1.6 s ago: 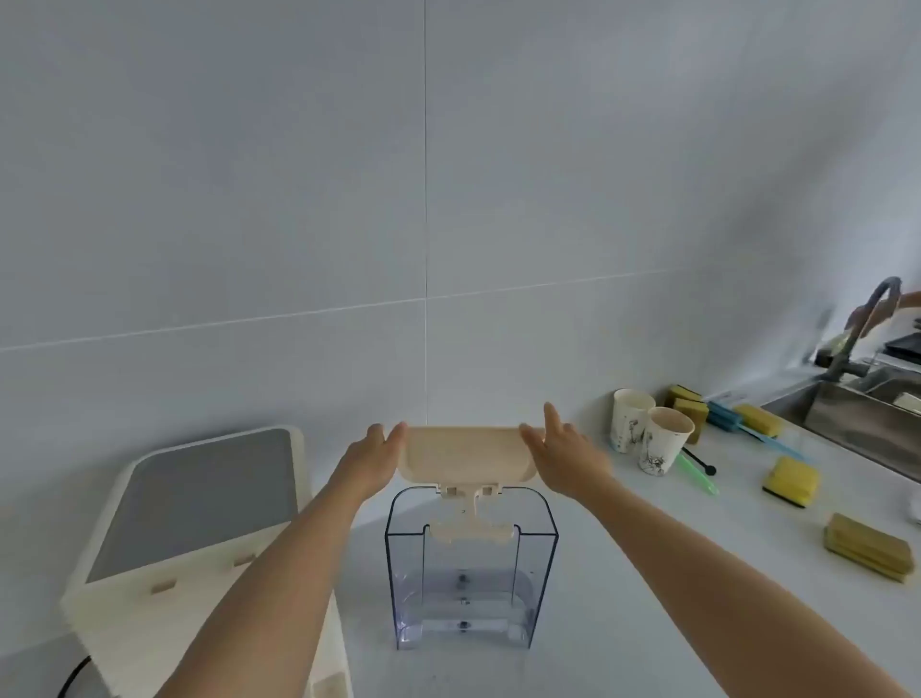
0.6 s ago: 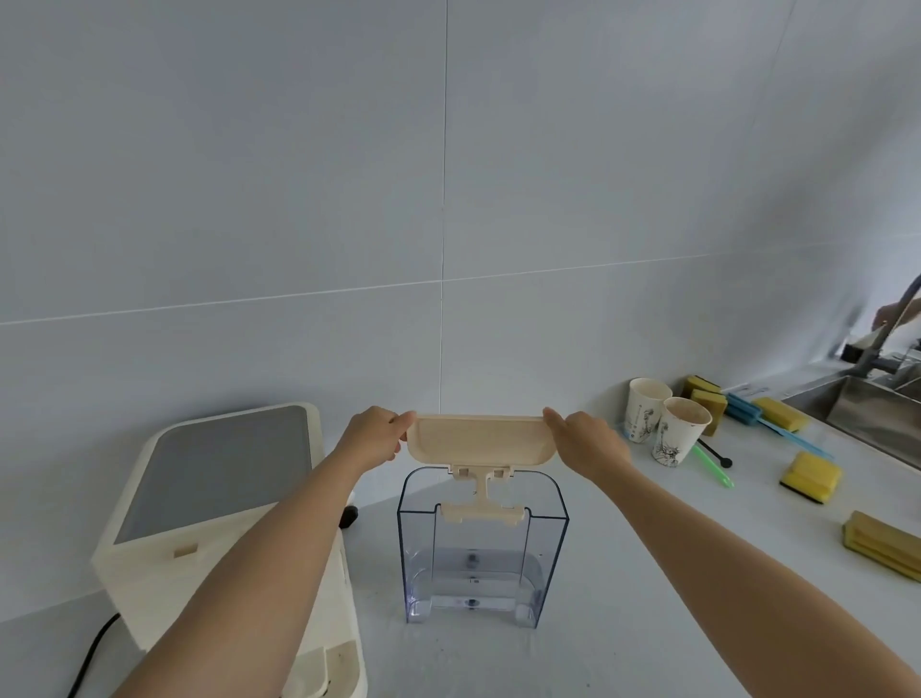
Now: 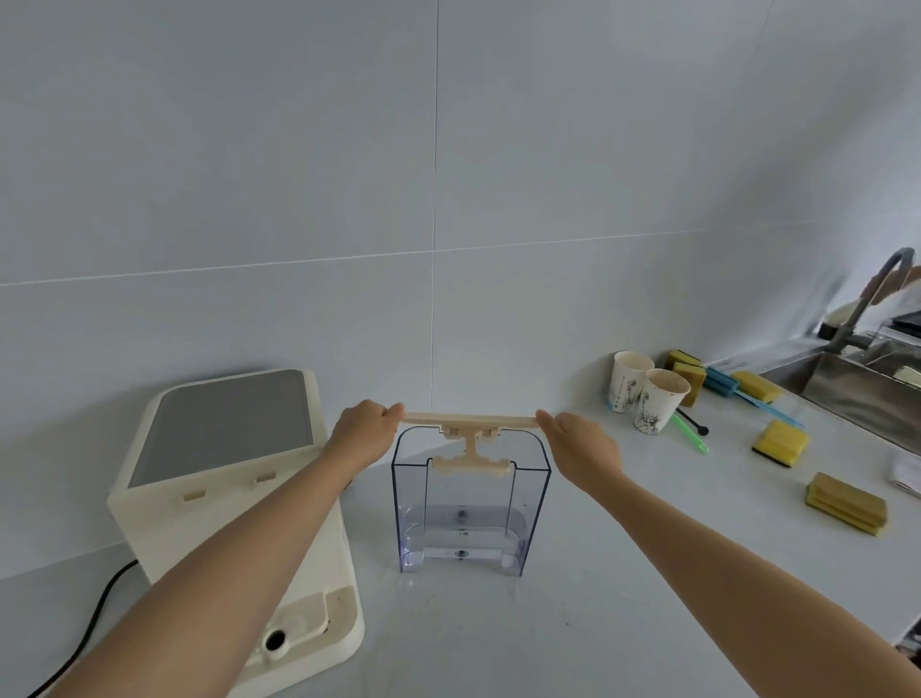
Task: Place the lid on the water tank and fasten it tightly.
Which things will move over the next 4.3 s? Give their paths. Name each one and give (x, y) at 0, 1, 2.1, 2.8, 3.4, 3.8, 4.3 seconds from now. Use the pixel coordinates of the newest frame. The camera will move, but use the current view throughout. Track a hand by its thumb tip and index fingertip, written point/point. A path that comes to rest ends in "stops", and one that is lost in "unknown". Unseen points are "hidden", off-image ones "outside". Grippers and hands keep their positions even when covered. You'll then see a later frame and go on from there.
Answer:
cream plastic tank lid: (469, 422) (471, 448) (465, 448) (486, 476) (510, 469) (514, 464) (518, 464)
clear plastic water tank: (468, 508) (468, 508) (470, 520) (487, 557) (499, 562) (502, 566) (500, 571)
left hand: (395, 403)/(391, 434) (383, 458)/(382, 488) (436, 445)/(402, 468) (453, 438)/(451, 446) (505, 441)/(503, 440) (545, 474)/(504, 454) (551, 507)/(489, 455)
right hand: (545, 412)/(560, 449) (552, 461)/(547, 450) (500, 437)/(512, 444) (496, 488)/(528, 499) (500, 483)/(523, 500) (507, 417)/(512, 397) (485, 433)/(477, 421)

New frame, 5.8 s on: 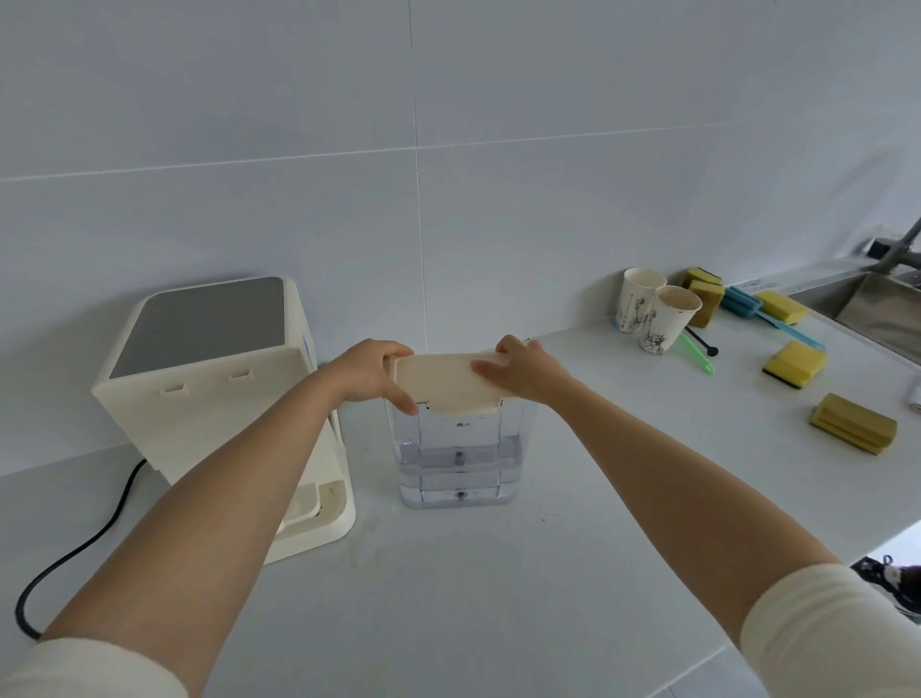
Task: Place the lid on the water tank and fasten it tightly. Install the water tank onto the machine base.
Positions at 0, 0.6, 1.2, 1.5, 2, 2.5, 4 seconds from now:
cream plastic tank lid: (453, 380) (457, 380) (461, 377) (461, 379) (453, 368) (358, 345) (220, 378)
clear plastic water tank: (460, 449) (458, 451) (460, 451) (461, 452) (455, 445) (375, 434) (232, 468)
left hand: (416, 412)/(414, 357) (425, 437)/(403, 377) (437, 454)/(398, 398) (439, 451)/(405, 403) (431, 447)/(395, 400) (342, 446)/(315, 405) (193, 482)/(171, 434)
right hand: (472, 363)/(495, 358) (472, 368)/(510, 325) (488, 452)/(518, 384) (487, 452)/(515, 395) (479, 445)/(506, 379) (400, 425)/(425, 361) (261, 469)/(291, 388)

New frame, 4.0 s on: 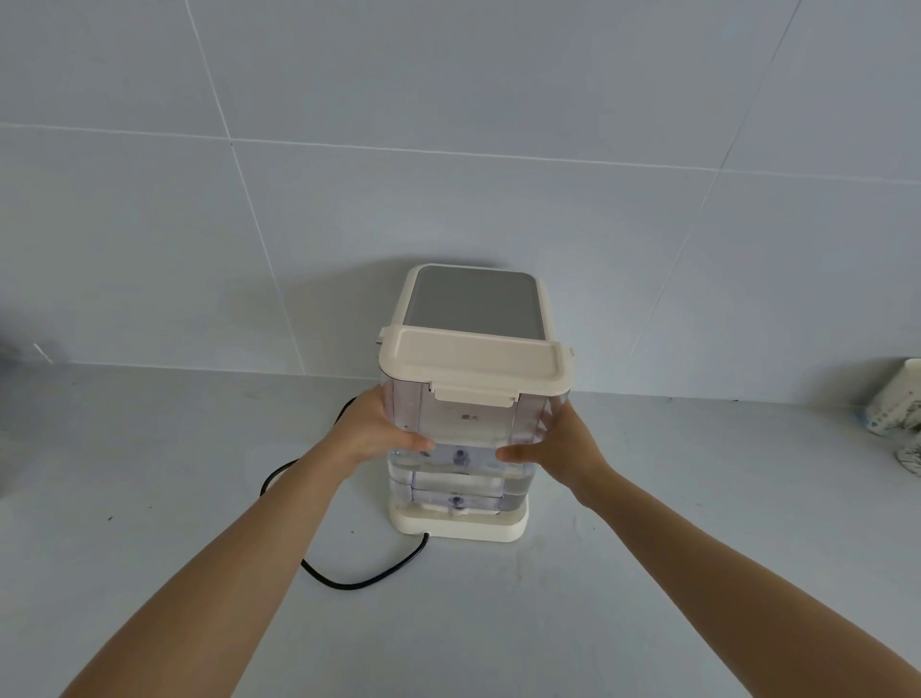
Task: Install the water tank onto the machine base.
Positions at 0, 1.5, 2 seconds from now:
left hand: (434, 450)/(428, 400) (433, 459)/(432, 418) (434, 440)/(399, 378)
right hand: (491, 460)/(523, 388) (491, 466)/(512, 411) (496, 451)/(536, 394)

